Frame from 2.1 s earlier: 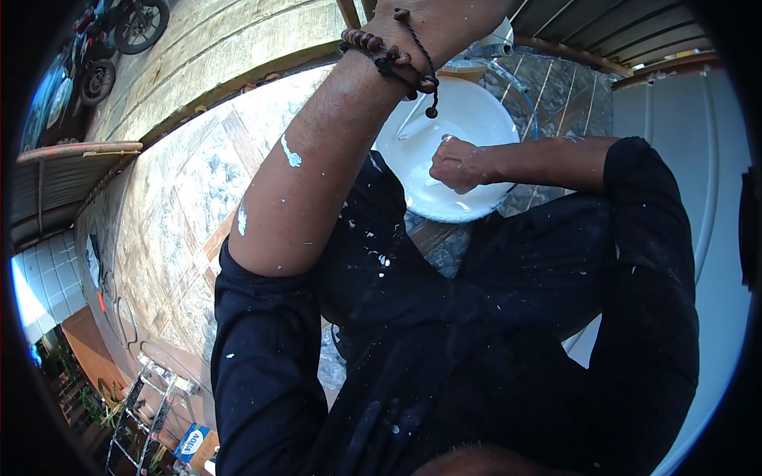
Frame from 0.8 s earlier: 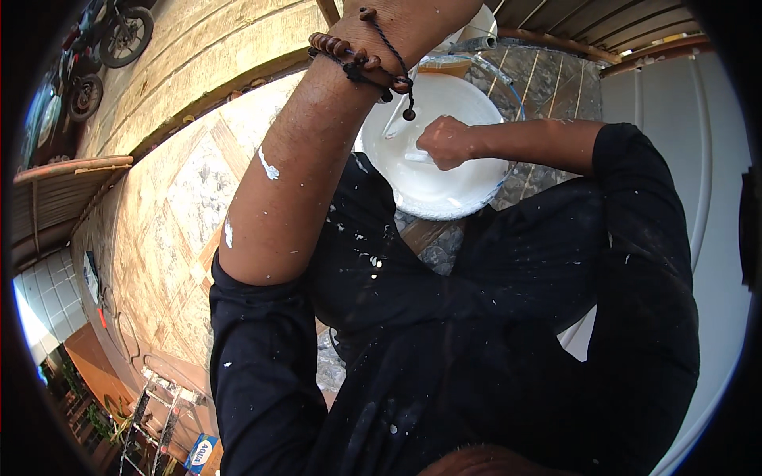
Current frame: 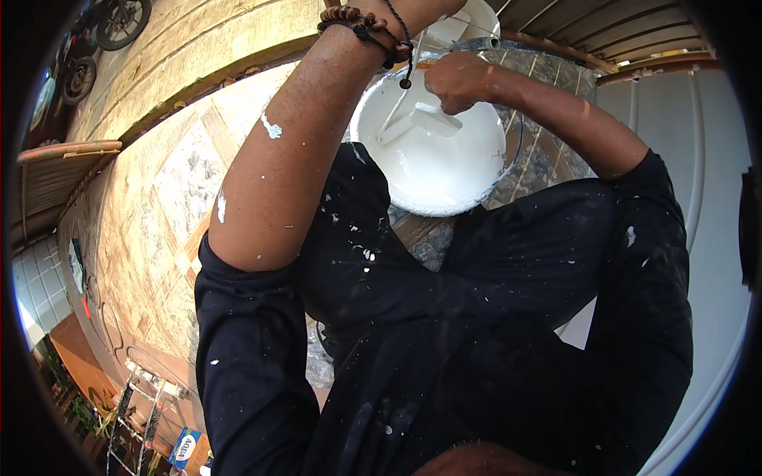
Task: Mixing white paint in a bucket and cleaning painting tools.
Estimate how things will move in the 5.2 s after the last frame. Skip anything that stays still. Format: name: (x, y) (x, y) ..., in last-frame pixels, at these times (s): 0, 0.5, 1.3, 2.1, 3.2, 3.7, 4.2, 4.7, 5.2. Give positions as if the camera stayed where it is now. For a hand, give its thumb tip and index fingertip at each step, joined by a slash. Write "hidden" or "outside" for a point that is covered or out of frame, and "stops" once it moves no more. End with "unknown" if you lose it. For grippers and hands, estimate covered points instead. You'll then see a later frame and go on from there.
paint roller with orange handle: (402, 90) (409, 76) (405, 56) outside outside outside outside outside outside
black-handled metal tool: (476, 44) (476, 44) (476, 44) (476, 44) (476, 44) (476, 44) (476, 44) (481, 36) (484, 30)
right hand: (460, 103)/(456, 100) (454, 117)/(449, 111) (452, 115)/(451, 113) (489, 4)/outside (450, 27)/(457, 27) (462, 4)/(459, 22) outside (433, 20)/(446, 15) (411, 50)/(427, 49)

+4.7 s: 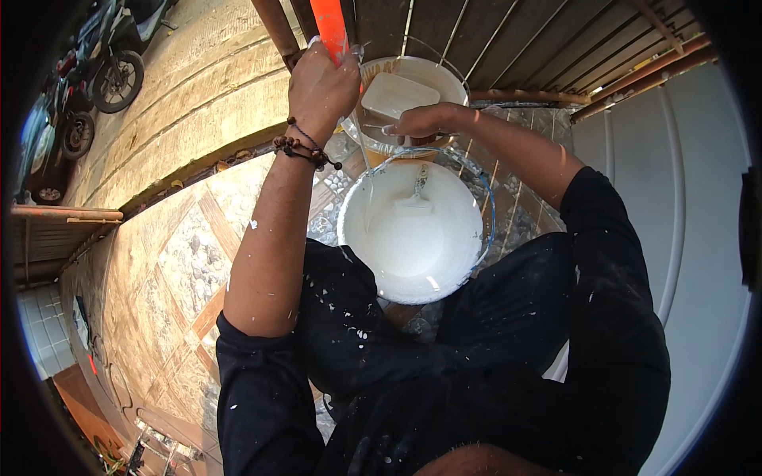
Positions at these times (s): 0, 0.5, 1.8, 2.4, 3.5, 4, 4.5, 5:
paint roller with orange handle: (332, 33) (332, 33) (346, 43) (320, 42) (308, 43) stops
black-handled metal tool: (450, 117) (454, 107) (444, 95) stops
left hand: (346, 50)/(325, 60) (347, 47)/(324, 52) (364, 61)/(348, 56) (366, 60)/(343, 64) (375, 63)/(389, 67) (363, 78)/(376, 73) (369, 88)/(376, 92) (365, 81)/(368, 88)
right hand: (403, 110)/(416, 99) (388, 135)/(403, 130) (404, 161)/(402, 158) (398, 156)/(396, 156) (386, 64)/(374, 76) (367, 95)/(359, 97) (400, 155)/(399, 153) (407, 155)/(405, 153)

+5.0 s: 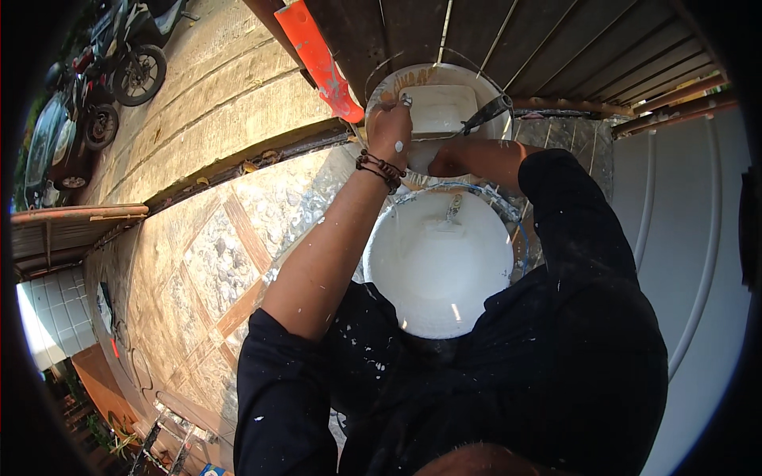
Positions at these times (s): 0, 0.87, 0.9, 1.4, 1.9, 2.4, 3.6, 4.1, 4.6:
small paintbrush with red-tipped handle: hidden hidden hidden (425, 104) (425, 102) (413, 97) (433, 102) (430, 83) (431, 121)
left hand: (396, 95)/(401, 101) (406, 105)/(398, 107) (407, 106)/(399, 107) (406, 83)/(415, 91) (397, 65)/(445, 65) (388, 57)/(438, 61) (415, 83)/(422, 79) (426, 74)/(433, 73) (373, 48)/(430, 57)
right hand: (441, 169)/(440, 166) (430, 182)/(437, 180) (430, 180)/(437, 179) (450, 133)/(439, 129) (443, 121)/(431, 95) (440, 134)/(423, 108) (441, 139)/(429, 115) (456, 136)/(447, 112) (462, 140)/(457, 123)

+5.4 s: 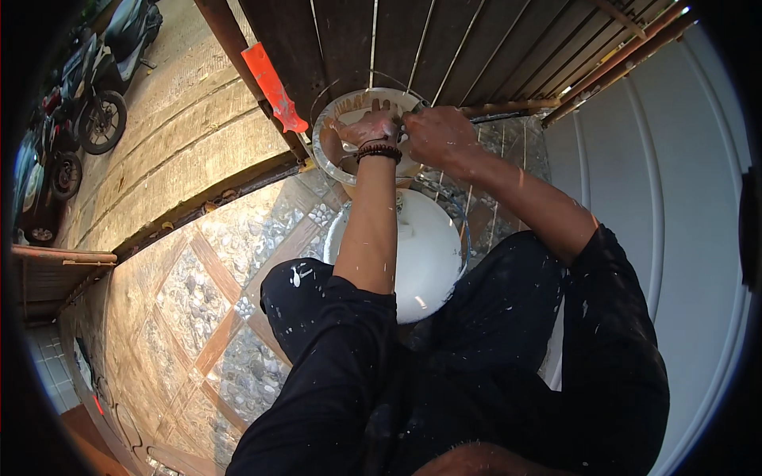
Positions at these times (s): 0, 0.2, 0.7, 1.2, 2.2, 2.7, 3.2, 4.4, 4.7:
small paintbrush with red-tipped handle: (402, 124) (402, 133) (387, 153) (383, 131) (435, 96) (408, 110) (397, 111) (416, 103) (411, 104)
left hand: (328, 117)/(357, 108) (331, 125)/(363, 107) (323, 124)/(360, 104) (319, 117)/(363, 79) (310, 98)/(375, 61) (327, 87)/(408, 58) (365, 81)/(422, 70) (411, 89)/(423, 84) (401, 83)/(419, 77)
right hand: (412, 153)/(408, 144) (416, 149)/(415, 145) (396, 142)/(394, 137) (411, 138)/(411, 137) (417, 141)/(417, 141) (437, 98)/(438, 96) (425, 113)/(427, 109) (432, 107)/(431, 103) (431, 113)/(426, 108)

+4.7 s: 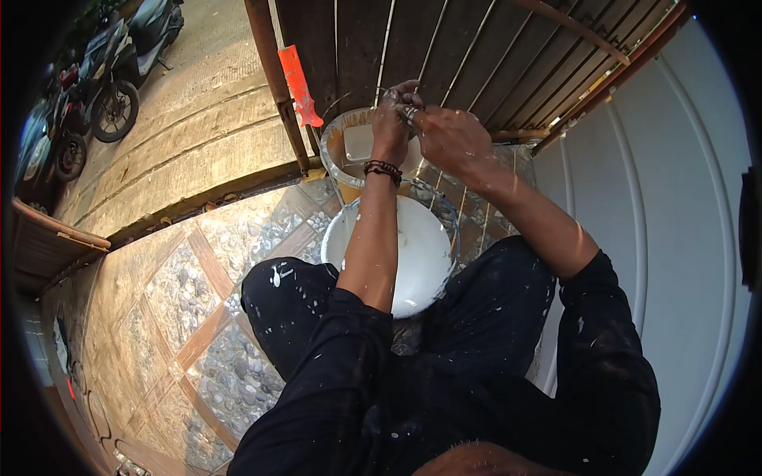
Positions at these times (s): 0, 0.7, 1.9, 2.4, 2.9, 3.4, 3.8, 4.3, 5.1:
small paintbrush with red-tipped handle: (411, 112) (411, 95) (435, 98) (416, 104) (419, 107) stops
left hand: (404, 96)/(419, 93) (402, 94)/(413, 88) (425, 131)/(426, 117) (394, 102)/(406, 104) (383, 104)/(393, 105) (387, 101)/(398, 101) (399, 108)/(409, 106) (409, 110)/(421, 103) (404, 111)/(415, 105)
right hand: (427, 119)/(423, 116) (420, 110)/(422, 107) (442, 113)/(440, 112) (435, 112)/(432, 107) (424, 113)/(421, 109) (425, 116)/(423, 113) (423, 110)/(422, 105) (415, 113)/(420, 112) (419, 100)/(426, 101)

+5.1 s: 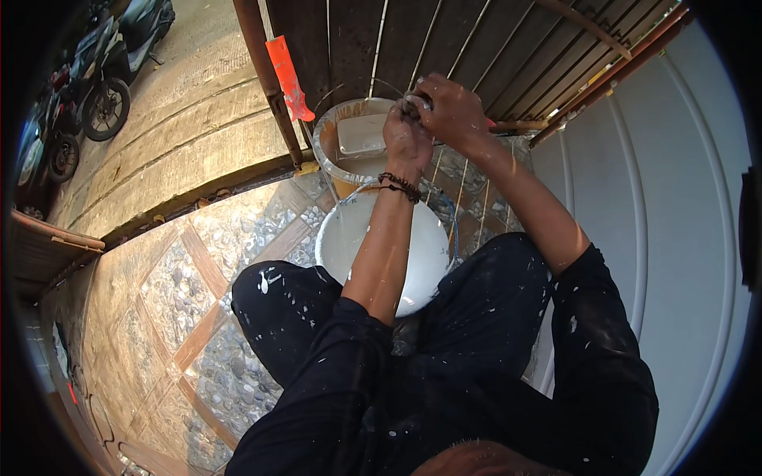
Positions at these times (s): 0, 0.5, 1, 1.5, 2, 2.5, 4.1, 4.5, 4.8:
small paintbrush with red-tipped handle: (419, 102) (416, 106) (424, 98) (429, 108) (424, 114) (425, 117) (381, 131) (393, 111) (406, 100)
left hand: (401, 103)/(413, 97) (391, 97)/(406, 100) (380, 90)/(414, 95) (397, 141)/(396, 153) (369, 183)/(365, 182) (385, 168)/(382, 177) (321, 105)/(367, 82) (317, 102)/(381, 75) (325, 85)/(387, 51)
right hand: (417, 92)/(425, 92) (415, 91)/(421, 87) (418, 94)/(424, 89) (440, 104)/(443, 104) (417, 113)/(421, 109) (417, 120)/(420, 117) (370, 129)/(370, 115) (389, 97)/(397, 88) (416, 73)/(425, 67)

